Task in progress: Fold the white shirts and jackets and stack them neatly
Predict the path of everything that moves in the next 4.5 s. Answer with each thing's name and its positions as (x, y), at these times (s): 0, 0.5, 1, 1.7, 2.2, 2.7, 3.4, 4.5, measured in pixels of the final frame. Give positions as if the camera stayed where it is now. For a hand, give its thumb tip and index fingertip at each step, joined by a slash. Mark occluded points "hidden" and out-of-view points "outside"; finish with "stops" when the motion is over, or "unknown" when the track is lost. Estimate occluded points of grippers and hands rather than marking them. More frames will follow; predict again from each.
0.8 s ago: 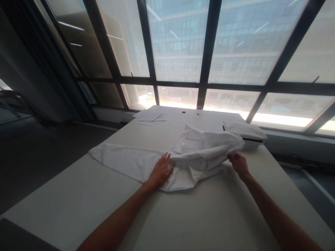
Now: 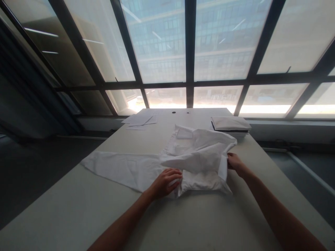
white long-sleeved shirt: (183, 162) (183, 165) (187, 176) (176, 182) (171, 186) (170, 185) (174, 184) (177, 176)
left hand: (179, 183)/(184, 179) (179, 199)/(188, 191) (177, 182)/(181, 178) (159, 170)/(159, 158) (156, 172)/(156, 160) (156, 173)/(156, 161) (154, 172)/(153, 161) (176, 149)/(177, 144)

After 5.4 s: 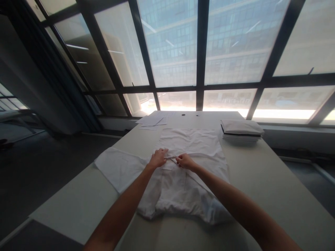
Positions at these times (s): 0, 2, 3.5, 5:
white long-sleeved shirt: (181, 174) (189, 174) (187, 180) (189, 181)
left hand: (165, 158)/(168, 150) (176, 167)/(179, 160) (164, 200)/(171, 200) (187, 173)/(190, 164)

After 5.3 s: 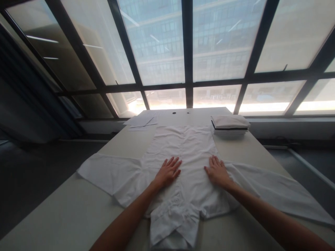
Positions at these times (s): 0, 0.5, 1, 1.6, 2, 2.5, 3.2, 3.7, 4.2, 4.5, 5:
right hand: (205, 167)/(208, 157) (193, 154)/(194, 147) (202, 146)/(203, 140) (202, 149)/(203, 142) unknown

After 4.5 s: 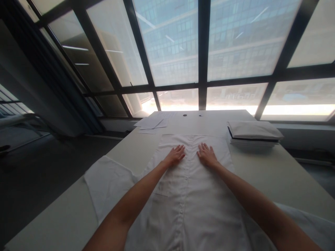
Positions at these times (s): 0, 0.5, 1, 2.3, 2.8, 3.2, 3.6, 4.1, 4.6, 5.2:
white long-sleeved shirt: (187, 192) (187, 191) (186, 190) (186, 189) (186, 194) (184, 196) (188, 195) (188, 196) (188, 196) (188, 199)
left hand: (184, 155)/(185, 147) (184, 141)/(185, 136) (185, 151)/(187, 145) (189, 155)/(189, 148) (190, 163)/(189, 153) (189, 162)/(189, 153) stops
right hand: (198, 152)/(199, 145) (198, 152)/(199, 145) (198, 152)/(199, 145) (198, 152)/(199, 145) (200, 152)/(202, 145) (187, 173)/(187, 160) (217, 155)/(219, 148) (190, 160)/(189, 152) (216, 147)/(219, 141) (215, 176)/(214, 165)

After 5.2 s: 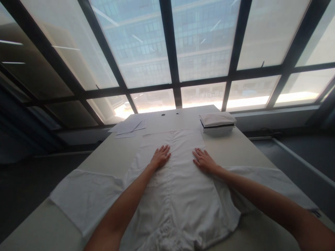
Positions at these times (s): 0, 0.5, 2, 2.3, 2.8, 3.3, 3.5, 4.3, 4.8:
left hand: (170, 153)/(170, 147) (171, 167)/(171, 158) (174, 158)/(174, 150) (164, 150)/(163, 144) (153, 143)/(150, 140) (184, 170)/(185, 160) (168, 155)/(167, 149) (178, 169)/(179, 161) (178, 169)/(179, 161)

